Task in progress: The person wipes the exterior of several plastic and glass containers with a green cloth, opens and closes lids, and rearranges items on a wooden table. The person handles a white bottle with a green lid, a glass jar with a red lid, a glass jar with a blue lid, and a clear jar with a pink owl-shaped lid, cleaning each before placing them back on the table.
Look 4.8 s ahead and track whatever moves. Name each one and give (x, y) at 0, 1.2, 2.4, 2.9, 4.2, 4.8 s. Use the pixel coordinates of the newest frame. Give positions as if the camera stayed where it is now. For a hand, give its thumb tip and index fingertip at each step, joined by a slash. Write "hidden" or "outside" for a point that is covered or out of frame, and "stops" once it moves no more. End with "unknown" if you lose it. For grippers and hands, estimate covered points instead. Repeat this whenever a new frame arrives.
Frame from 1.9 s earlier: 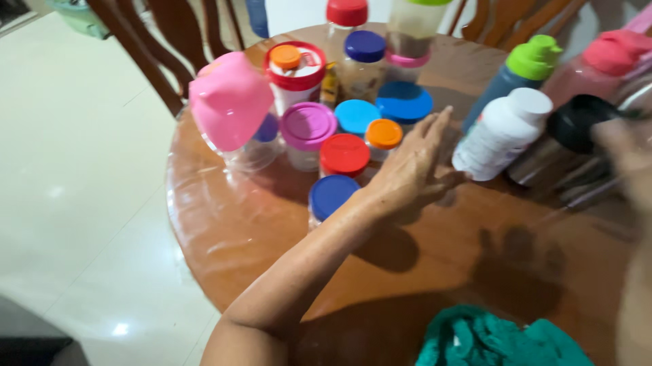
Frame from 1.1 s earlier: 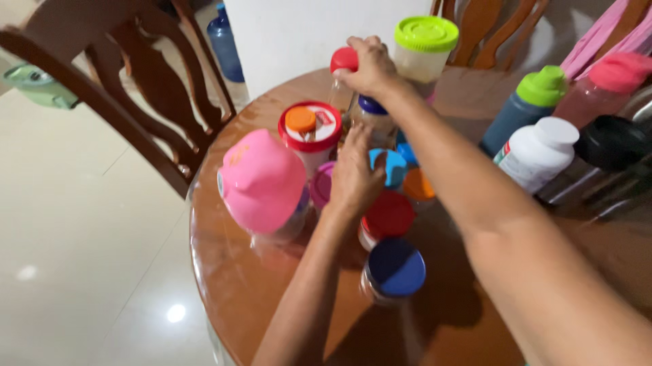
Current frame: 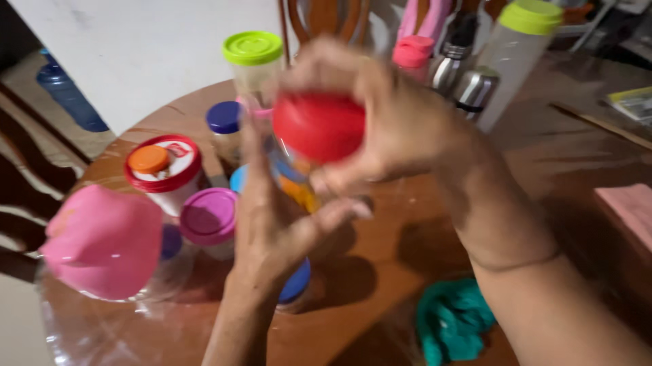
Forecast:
green cloth: (453, 317) (424, 240) (441, 265) (432, 258) (521, 218) (423, 254)
glass jar with yellow powder: (301, 173) (400, 240) (406, 240) (398, 228) (396, 237) (404, 262)
red jar lid: (319, 126) (383, 186) (411, 176) (397, 178) (391, 188) hidden
left hand: (358, 207)/(245, 113) (409, 220)/(379, 196) (401, 222)/(378, 193) (420, 223)/(385, 188) (406, 227)/(369, 192) (414, 236)/(396, 213)
right hand: (314, 178)/(275, 85) (425, 213)/(419, 183) (437, 217)/(405, 196) (464, 225)/(456, 173) (510, 157)/(473, 154) (372, 230)/(364, 202)

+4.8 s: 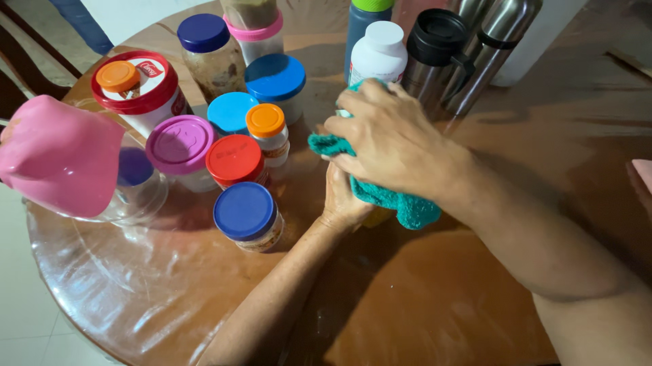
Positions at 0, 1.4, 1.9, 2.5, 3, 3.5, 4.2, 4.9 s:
green cloth: (392, 195) (396, 212) (470, 120) (409, 89) (376, 132) (431, 156) (440, 200) (348, 281)
glass jar with yellow powder: (373, 203) (379, 189) (381, 192) (381, 190) (379, 190) (381, 184) (383, 202) (357, 150)
red jar lid: hidden (396, 141) (393, 139) (392, 142) (374, 162) (394, 131) (403, 151) (335, 85)
left hand: (391, 177)/(376, 149) (406, 191)/(368, 137) (401, 192)/(367, 137) (403, 194)/(369, 138) (403, 195)/(373, 139) (399, 209)/(364, 132) (400, 203)/(380, 134) (367, 138)/(332, 114)
right hand: (336, 162)/(331, 129) (411, 185)/(409, 138) (470, 119)/(467, 86) (396, 100)/(394, 70) (370, 150)/(382, 110) (403, 166)/(439, 128) (428, 214)/(453, 162) (364, 310)/(341, 263)

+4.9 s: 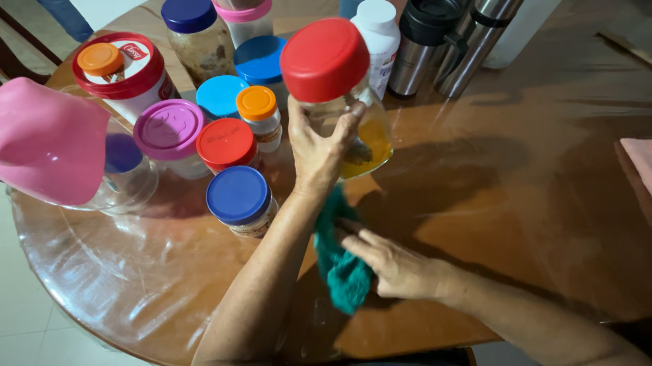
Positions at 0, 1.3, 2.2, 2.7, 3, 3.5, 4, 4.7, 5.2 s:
green cloth: (341, 259) (298, 273) (298, 273) (298, 273) (298, 273) (298, 273) (298, 273) (298, 273) (301, 290)
glass jar with yellow powder: (348, 124) (365, 152) (371, 130) (362, 133) stops
red jar lid: (325, 59) (378, 92) (410, 102) (418, 129) (444, 153) (465, 155) (450, 151) (350, 197) (342, 185)
left hand: (359, 114)/(323, 91) (392, 155)/(363, 94) (396, 148)/(352, 87) (383, 323)/(382, 230) outside/(414, 275) outside/(430, 364) outside/(351, 231) (357, 209)/(331, 158) (333, 173)/(347, 163)
right hand: (358, 289)/(334, 243) (396, 143)/(371, 136) (434, 122)/(401, 64) (453, 138)/(408, 100) (463, 161)/(422, 118) (502, 166)/(457, 119) (485, 164)/(443, 115) (381, 165)/(365, 156) (348, 291)/(321, 265)

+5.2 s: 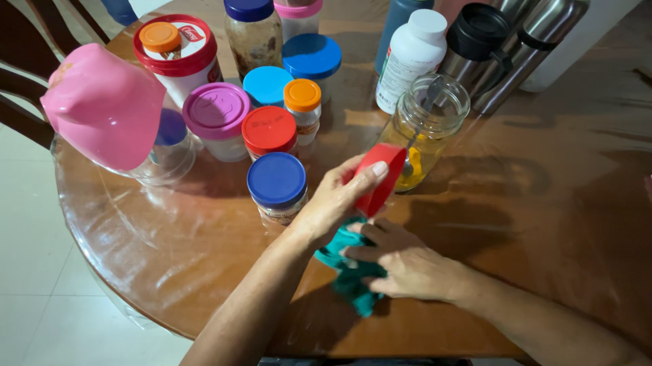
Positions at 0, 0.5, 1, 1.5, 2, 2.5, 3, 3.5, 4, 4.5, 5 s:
green cloth: (351, 266) (432, 188) (439, 243) (480, 205) (512, 122) (467, 114) (481, 155) (443, 202) (456, 183) stops
glass jar with yellow powder: (421, 132) (421, 132) (421, 132) (421, 132) (421, 132) (455, 130) (460, 123) (441, 95) (413, 119) (406, 126) (405, 141)
red jar lid: (381, 179) (379, 188) (418, 200) (405, 222) (389, 232) (389, 232) (389, 232) (389, 232) (389, 232) (450, 196) (419, 103)
left hand: (379, 165)/(387, 159) (381, 152)/(407, 163) (432, 230)/(420, 161) (421, 250)/(409, 189) (456, 156)/(390, 88) (462, 144)/(428, 87) (438, 114)/(437, 85) (448, 106)/(401, 51) (434, 129)/(373, 77) (427, 142)/(371, 87) (435, 150)/(384, 82)
right hand: (371, 286)/(347, 256) (449, 209)/(458, 171) (427, 203)/(408, 191) (483, 206)/(468, 178) (531, 133)/(532, 110) (504, 92)/(477, 76) (498, 119)/(454, 118) (477, 155)/(436, 157) (413, 230)/(416, 196) (446, 219)/(435, 180) (416, 116)/(402, 81)

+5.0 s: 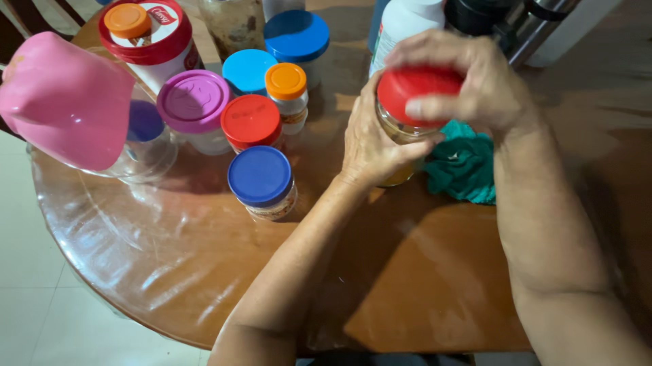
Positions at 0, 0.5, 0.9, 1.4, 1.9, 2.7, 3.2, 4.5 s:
glass jar with yellow powder: (402, 137) (397, 136) (396, 141) (395, 144) (403, 144) outside outside (404, 23)
red jar lid: (418, 94) (413, 99) (408, 92) (420, 96) (420, 101) (650, 23) outside (638, 2)
left hand: (437, 143)/(379, 69) (435, 143)/(381, 73) (434, 138)/(382, 74) (441, 141)/(385, 74) (434, 145)/(383, 78) (471, 161)/(419, 69) (462, 158)/(428, 85) (460, 159)/(425, 92)
right hand: (415, 108)/(398, 69) (398, 105)/(391, 76) (400, 93)/(445, 58) (437, 126)/(404, 57) (410, 116)/(417, 70) (597, 77)/(641, 21) (614, 31)/outside outside

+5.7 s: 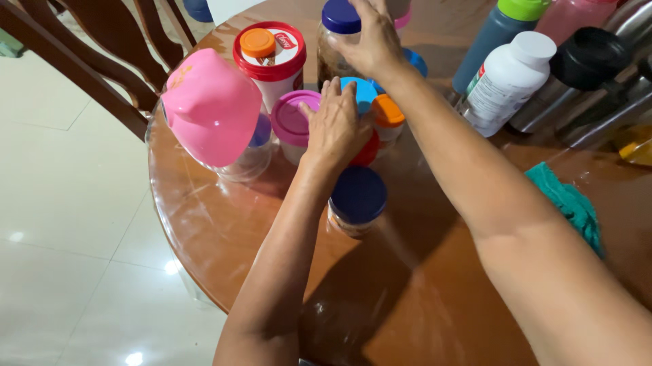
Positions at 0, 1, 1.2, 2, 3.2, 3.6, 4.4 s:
green cloth: (568, 203) (568, 203) (568, 203) (585, 227) (574, 170) (557, 170) (499, 266)
large blue-lidded jar with brown contents: (339, 43) (465, 81) (504, 93) (473, 178) (506, 182) (489, 205) (498, 168)
left hand: (370, 117)/(351, 81) (377, 90)/(346, 53) (462, 138)/(414, 71) (499, 213)/(453, 164) (506, 210)/(474, 167) (512, 237)/(494, 184) (532, 240)/(473, 156)

